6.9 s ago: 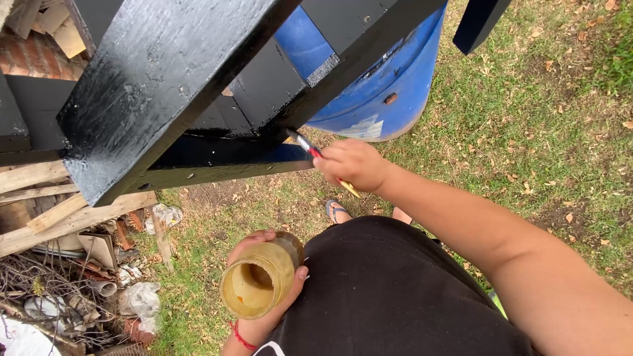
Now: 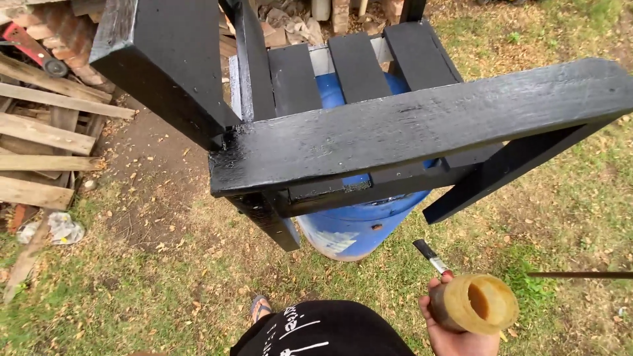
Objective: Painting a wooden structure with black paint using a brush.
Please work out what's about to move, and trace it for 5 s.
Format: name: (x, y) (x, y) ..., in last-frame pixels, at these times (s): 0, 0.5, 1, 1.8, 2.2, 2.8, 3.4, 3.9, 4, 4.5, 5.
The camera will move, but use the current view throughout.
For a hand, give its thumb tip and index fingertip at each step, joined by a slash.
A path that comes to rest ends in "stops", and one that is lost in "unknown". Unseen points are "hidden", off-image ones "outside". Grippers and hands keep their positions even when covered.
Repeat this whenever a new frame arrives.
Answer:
red-handled paintbrush: (445, 273) hidden hidden outside outside outside (442, 288) (474, 258) (477, 256) (442, 229) (448, 207)
glass jar of amber liquid: (473, 304) (439, 295) (395, 284) (314, 287) (282, 295) (273, 301) (361, 274) (388, 246) (386, 242) (354, 244) (335, 257)

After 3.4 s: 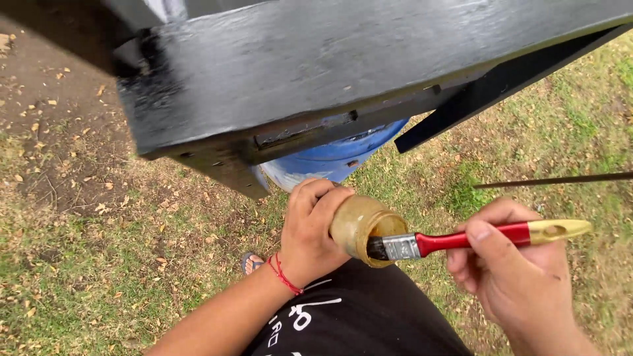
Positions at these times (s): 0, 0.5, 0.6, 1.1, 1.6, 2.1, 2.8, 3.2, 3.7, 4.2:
red-handled paintbrush: (470, 239) (489, 196) (490, 192) (435, 162) (436, 136) (413, 139) (457, 141) (441, 138) (461, 140) (478, 135)
glass jar of amber liquid: (366, 230) (389, 191) (385, 186) (346, 192) (326, 210) (312, 222) (321, 230) (315, 225) (309, 226) (304, 225)
left hand: (363, 219)/(348, 190) (388, 191)/(378, 162) (388, 192)/(375, 158) (358, 208)/(342, 168) (344, 225)/(323, 184) (332, 237)/(310, 196) (341, 241)/(319, 197) (344, 237)/(315, 193) (341, 240)/(312, 196) (334, 237)/(306, 194)
right hand: (469, 223)/(470, 238) (512, 181)/(502, 188) (516, 182)/(503, 186) (448, 172)/(439, 157) (445, 148)/(440, 135) (414, 150)/(412, 133) (448, 154)/(453, 137) (445, 149)/(442, 134) (458, 150)/(455, 136) (485, 143)/(477, 133)

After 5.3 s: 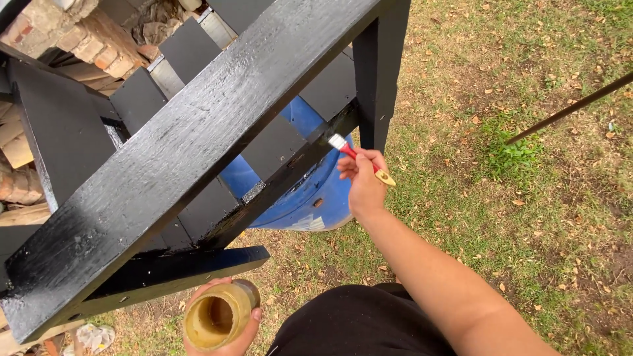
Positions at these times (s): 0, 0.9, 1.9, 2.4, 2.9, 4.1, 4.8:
red-handled paintbrush: (356, 156) (366, 153) (365, 154) (373, 141) (354, 154) (294, 209) (333, 188)
glass jar of amber liquid: (222, 313) (215, 315) (208, 320) (207, 321) (209, 322) (195, 347) outside
left hand: (258, 310)/(219, 283) (252, 310)/(210, 284) (247, 313)/(208, 287) (245, 317)/(205, 291) (248, 317)/(211, 290) (234, 339)/(193, 314) (224, 350)/(184, 323)
right hand: (361, 155)/(355, 151) (363, 160)/(361, 153) (360, 155)/(357, 152) (367, 152)/(364, 145) (351, 160)/(348, 162) (293, 219)/(288, 218) (328, 204)/(328, 194)

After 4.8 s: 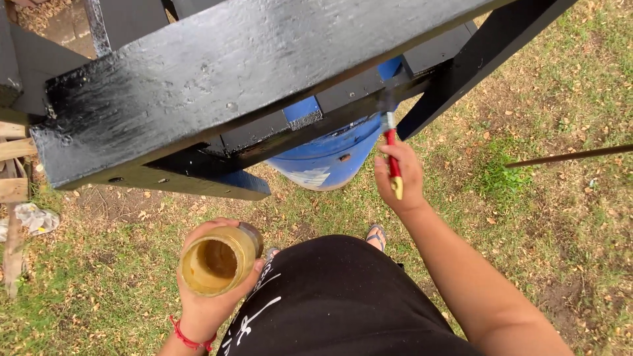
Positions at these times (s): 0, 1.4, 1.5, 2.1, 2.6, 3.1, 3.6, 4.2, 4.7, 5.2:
red-handled paintbrush: (391, 144) (385, 126) (388, 125) (386, 126) (363, 142) (381, 146) (393, 143) (340, 149) (336, 160) (375, 144)
glass jar of amber liquid: (221, 259) (209, 274) (207, 274) (204, 273) (207, 270) (192, 277) (172, 280) (132, 270) (109, 264) (149, 258)
left hand: (261, 265)/(226, 226) (250, 277)/(210, 241) (249, 277)/(209, 241) (246, 277)/(206, 240) (249, 274)/(208, 238) (236, 280)/(194, 245) (212, 287)/(177, 248) (166, 284)/(143, 240) (144, 275)/(125, 233) (180, 272)/(164, 233)
right hand: (378, 159)/(383, 149) (382, 130)/(380, 115) (383, 128)/(378, 116) (380, 130)/(378, 117) (361, 149)/(360, 159) (375, 152)/(370, 145) (394, 137)/(388, 142) (346, 142)/(338, 144) (342, 156)/(333, 158) (365, 139)/(364, 144)

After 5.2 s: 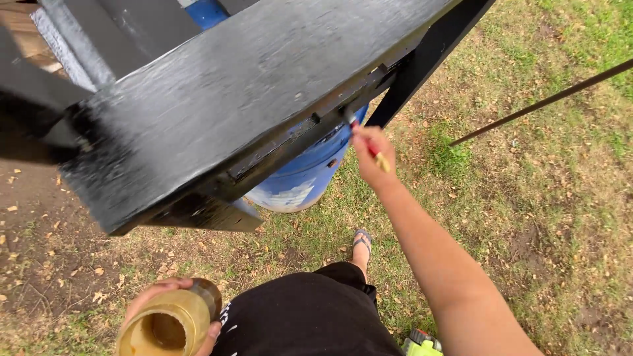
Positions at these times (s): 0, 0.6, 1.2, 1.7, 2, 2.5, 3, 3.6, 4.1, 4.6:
red-handled paintbrush: (367, 140) (409, 102) (371, 140) (430, 108) (387, 123) (394, 134) (430, 126) (418, 82) (426, 65) (426, 51)
glass jar of amber liquid: (172, 322) (292, 291) (300, 325) (283, 329) (301, 323) (304, 305) (319, 311) (322, 318) (317, 310) (312, 302)
left hand: (214, 326)/(181, 287) (327, 292)/(280, 260) outside/(275, 318) outside/(259, 329) outside/(276, 313) (335, 332)/(285, 282) (351, 323)/(295, 293) (360, 313)/(308, 288) (353, 297)/(305, 271) (352, 292)/(303, 259)
right hand: (357, 138)/(357, 143) (405, 102)/(404, 109) (369, 146)/(375, 150) (426, 113)/(425, 105) (384, 124)/(378, 118) (391, 136)/(386, 136) (423, 128)/(418, 122) (415, 76)/(419, 89) (417, 56)/(419, 70) (413, 49)/(415, 60)

